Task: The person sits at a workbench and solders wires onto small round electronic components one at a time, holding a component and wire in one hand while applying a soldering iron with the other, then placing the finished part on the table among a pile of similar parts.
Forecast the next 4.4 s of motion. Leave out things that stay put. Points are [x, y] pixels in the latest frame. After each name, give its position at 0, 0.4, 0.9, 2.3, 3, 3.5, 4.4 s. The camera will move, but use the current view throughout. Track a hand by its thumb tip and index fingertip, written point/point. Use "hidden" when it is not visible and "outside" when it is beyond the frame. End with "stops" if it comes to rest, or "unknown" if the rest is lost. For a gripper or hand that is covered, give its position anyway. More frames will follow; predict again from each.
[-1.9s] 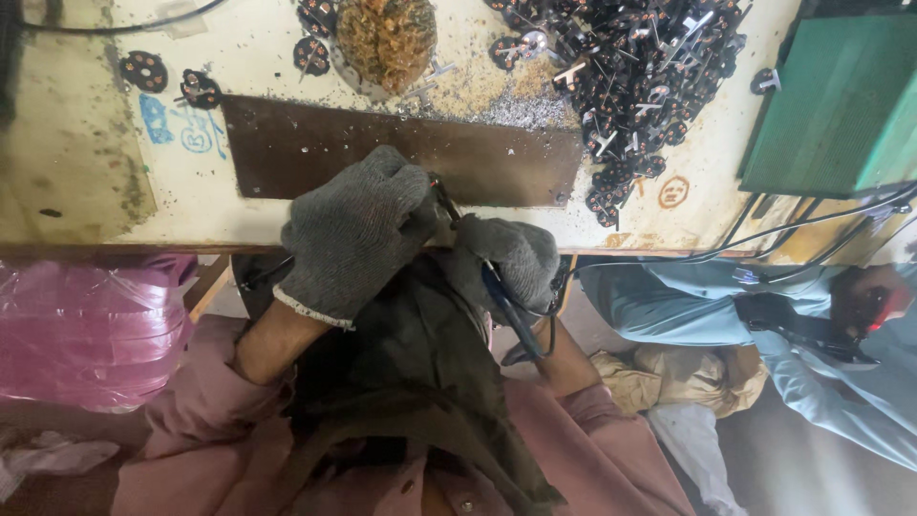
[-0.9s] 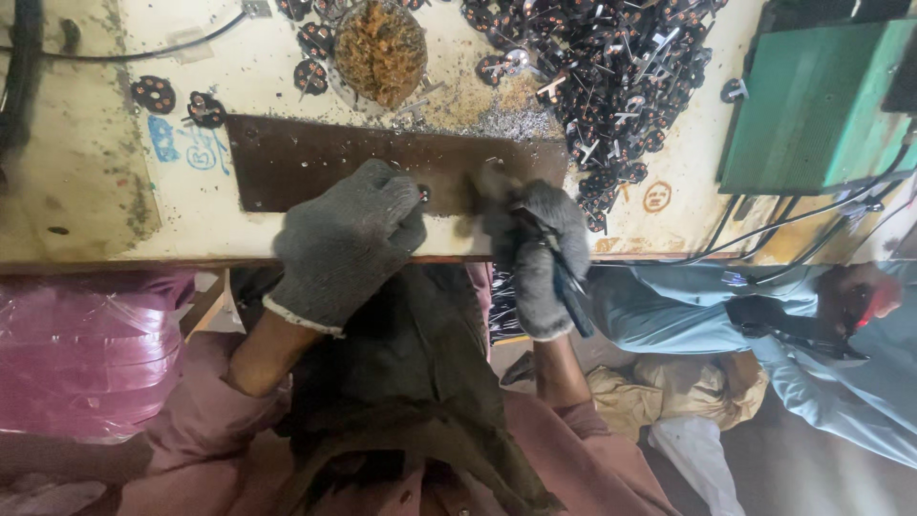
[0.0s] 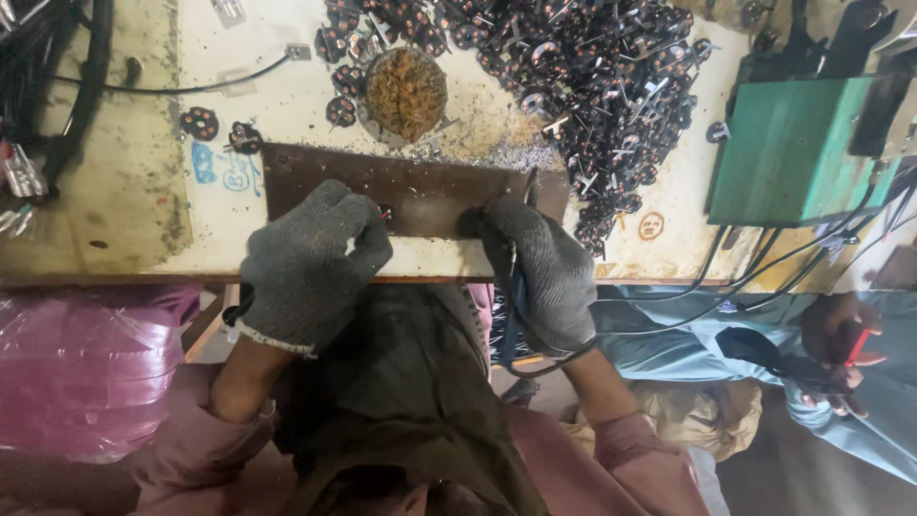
soldering iron: [516, 265] [557, 285] [515, 261] [531, 252] [535, 251] [550, 277] [500, 315]
black cable with coloured wires: [358, 241] [429, 252] [402, 242] [376, 257] hidden hidden hidden
black cable with coloured wires: hidden hidden hidden hidden hidden [443, 283] [407, 271]
round black component: [384, 214] [449, 232] [425, 221] [430, 230] hidden hidden hidden
left hand: [369, 229]/[368, 234] [437, 238]/[435, 232] [412, 228]/[411, 227] [388, 255]/[381, 234] unknown
right hand: [492, 240]/[488, 204] [514, 232]/[516, 213] [472, 206]/[492, 184] [489, 217]/[508, 183] [501, 205]/[514, 178] [502, 231]/[506, 211] [434, 293]/[446, 258]

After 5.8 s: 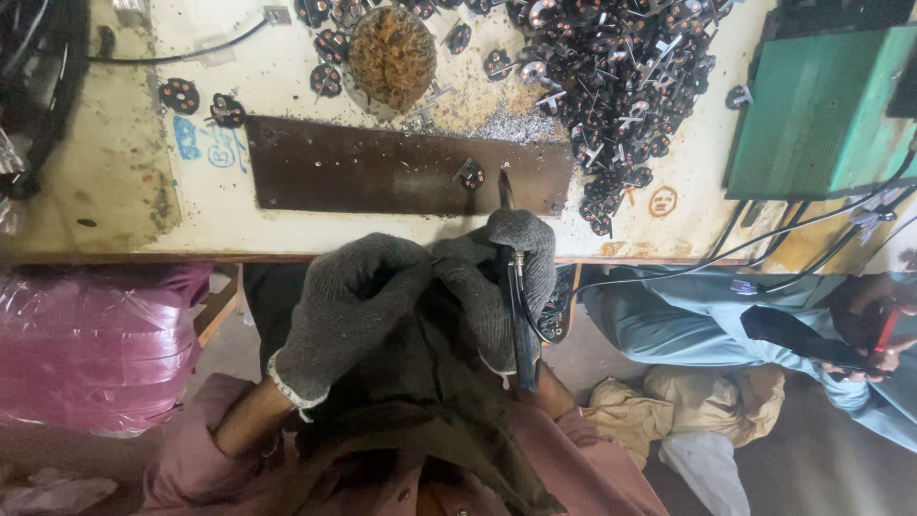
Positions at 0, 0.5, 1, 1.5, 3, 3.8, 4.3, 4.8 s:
soldering iron: [516, 284] [505, 251] [511, 290] [503, 295] [503, 281] [528, 264] [449, 300] [496, 276]
black cable with coloured wires: [427, 264] [356, 108] [404, 217] [410, 219] [411, 224] [414, 225] [406, 218] [404, 235]
round black component: [470, 176] [460, 179] [430, 193] [430, 191] [430, 194] [435, 201] [434, 191] [413, 192]
left hand: [415, 277]/[418, 263] [395, 92]/[376, 87] [407, 217]/[405, 205] [422, 216]/[415, 201] [426, 224]/[424, 198] [426, 226]/[418, 214] [427, 201]/[412, 204] [400, 246]/[412, 212]
right hand: [457, 271]/[461, 249] [461, 204]/[490, 180] [453, 264]/[472, 237] [462, 274]/[466, 250] [460, 268]/[468, 249] [479, 219]/[502, 190] [434, 269]/[438, 247] [439, 247]/[439, 235]

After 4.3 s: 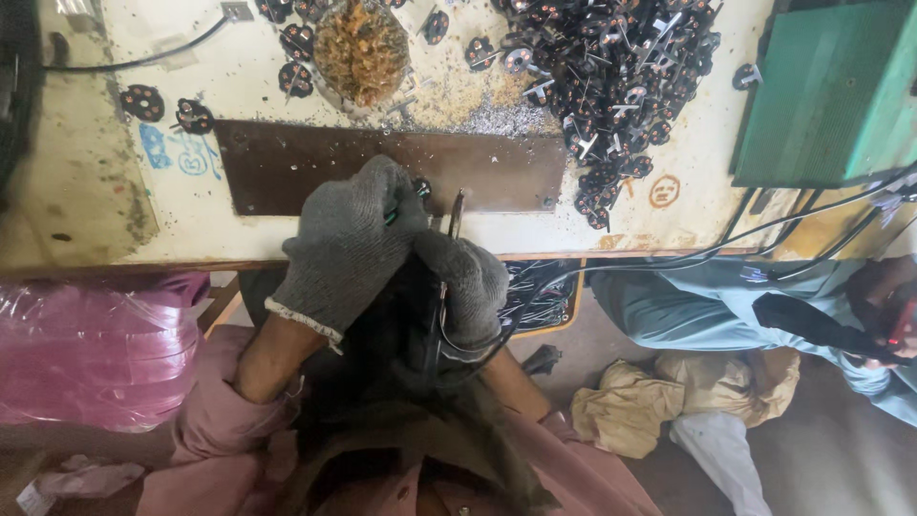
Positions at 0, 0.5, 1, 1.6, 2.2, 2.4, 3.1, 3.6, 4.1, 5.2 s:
soldering iron: [441, 298] [491, 272] [510, 262] [505, 264] [514, 258] [513, 273] [475, 267] [488, 249] [476, 258] [498, 294]
black cable with coloured wires: [394, 215] [392, 233] [396, 233] [402, 239] [415, 230] [383, 234] [388, 243] [400, 232] [411, 220] [409, 226]
round black component: [420, 188] [397, 192] [404, 197] [398, 198] [421, 206] [394, 191] [382, 202] [415, 209] [425, 200] [426, 201]
left hand: [414, 197]/[399, 201] [387, 245]/[398, 210] [406, 242]/[408, 230] [393, 242]/[390, 226] [415, 244]/[415, 234] [391, 220]/[388, 209] [378, 249]/[378, 236] [393, 230]/[403, 219] [411, 228]/[407, 206] [412, 225]/[409, 199]
right hand: [426, 267]/[428, 244] [431, 243]/[430, 230] [430, 254]/[438, 238] [451, 245]/[472, 209] [450, 239]/[458, 224] [474, 218]/[492, 209] [438, 232]/[442, 207] [443, 218]/[449, 193] [438, 233]/[445, 199] [457, 274]/[465, 257]

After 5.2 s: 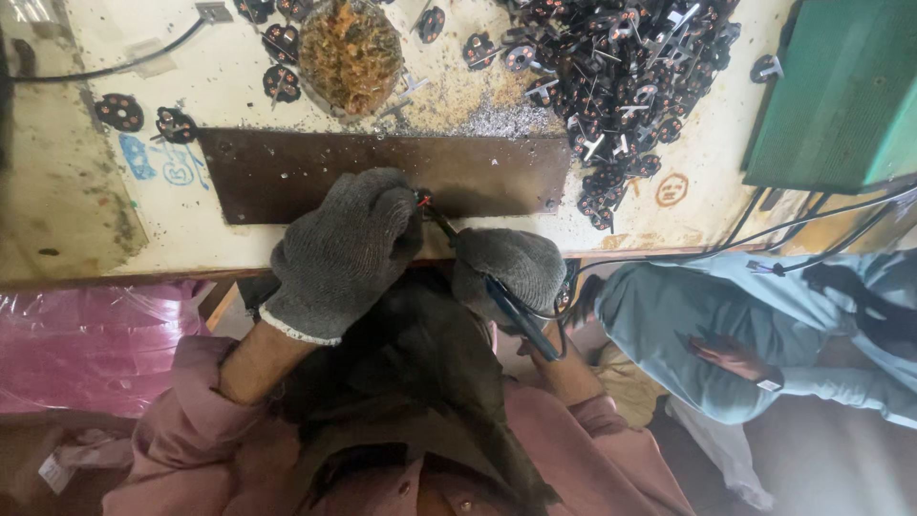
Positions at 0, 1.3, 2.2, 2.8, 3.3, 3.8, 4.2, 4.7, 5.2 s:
soldering iron: [499, 291] [494, 291] [538, 278] [561, 266] [476, 252] [515, 247] [518, 156] [556, 286] [514, 243]
black cable with coloured wires: [407, 225] [408, 222] [352, 217] [355, 214] [352, 212] [413, 222] [397, 215] [393, 217] [351, 231]
round black component: [424, 199] [423, 196] [373, 193] [377, 185] [377, 185] [432, 196] [419, 192] [414, 193] [417, 215]
round black component: [479, 50] [479, 50] [479, 50] [479, 50] [442, 203] [528, 95] stops
left hand: [410, 223]/[406, 197] [417, 232]/[412, 204] [365, 207]/[358, 203] [365, 200]/[360, 201] [363, 195]/[359, 198] [420, 212]/[414, 207] [405, 204]/[402, 203] [402, 212]/[398, 206] [352, 233]/[338, 195]
right hand: [457, 270]/[465, 254] [450, 262]/[458, 245] [538, 254]/[526, 247] [514, 183]/[544, 173] [461, 208]/[459, 172] [487, 201]/[496, 184] [496, 113]/[532, 64] [467, 217]/[507, 169] [453, 183]/[489, 153]

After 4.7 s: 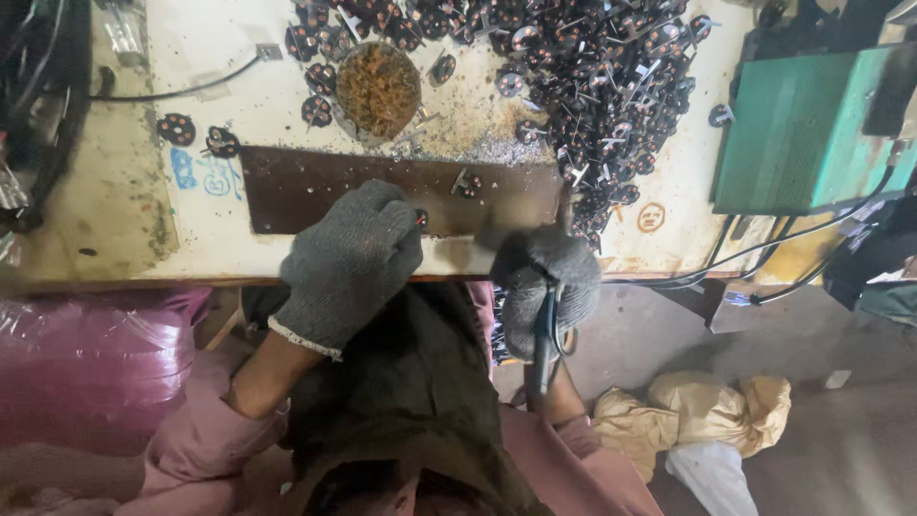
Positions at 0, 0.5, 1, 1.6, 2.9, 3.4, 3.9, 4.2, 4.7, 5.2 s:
soldering iron: [550, 301] [511, 264] [515, 252] [504, 316] [508, 299] [511, 305] [498, 258] [475, 268] [492, 305] [488, 303]
black cable with coloured wires: [401, 239] [365, 247] hidden hidden hidden hidden hidden hidden hidden hidden
black cable with coloured wires: hidden hidden hidden [409, 286] [409, 276] [422, 281] [340, 136] [365, 232] [389, 233] [395, 234]
round black component: [467, 183] [462, 182] [464, 182] [468, 183] [468, 183] [468, 183] [457, 193] [424, 212] [413, 207] [413, 208]
left hand: [409, 235]/[406, 229] [365, 249]/[356, 214] [221, 110]/[195, 81] [384, 315]/[380, 288] [394, 293]/[399, 284] [405, 293]/[406, 280] [372, 126]/[354, 120] [373, 227]/[371, 214] [397, 228]/[389, 225] [410, 229]/[404, 212]
right hand: [469, 238]/[504, 197] [456, 211]/[488, 184] [471, 203]/[481, 175] [465, 251]/[476, 248] [447, 298]/[475, 248] [443, 293]/[453, 271] [462, 215]/[494, 189] [430, 224]/[460, 202] [460, 287]/[464, 265] [448, 285]/[452, 263]

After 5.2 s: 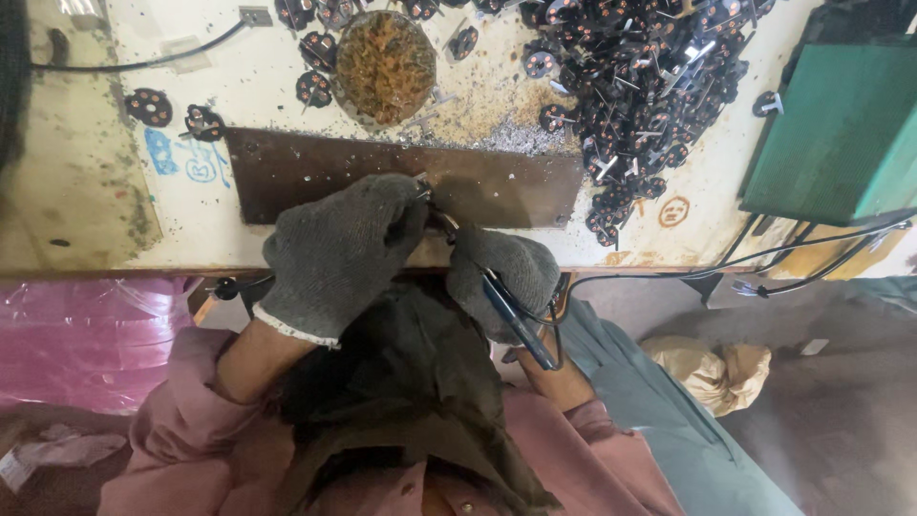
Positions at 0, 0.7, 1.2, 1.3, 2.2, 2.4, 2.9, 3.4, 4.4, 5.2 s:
soldering iron: [497, 294] [505, 290] [487, 299] [492, 290] [542, 269] [548, 308] [466, 285] [511, 276] [530, 283] [477, 274]
black cable with coloured wires: [401, 219] [401, 221] [400, 218] [402, 217] [410, 225] [414, 224] [400, 210] [408, 216] [300, 94] [398, 253]
round black component: [421, 191] [424, 189] [424, 187] [424, 184] [435, 199] [436, 199] [427, 185] [423, 190] [263, 28] [423, 215]
left hand: [418, 214]/[412, 195] [416, 209]/[416, 193] [419, 212]/[408, 198] [419, 215]/[410, 200] [423, 210]/[422, 203] [430, 215]/[422, 210] [425, 194]/[406, 193] [429, 219]/[404, 210] [324, 127]/[321, 130] [407, 267]/[407, 249]
right hand: [455, 272]/[462, 250] [452, 268]/[462, 246] [449, 265]/[460, 248] [448, 262]/[459, 239] [532, 245]/[519, 230] [500, 277]/[478, 267] [447, 242]/[449, 223] [453, 235]/[461, 225] [486, 218]/[509, 223] [448, 244]/[449, 218]

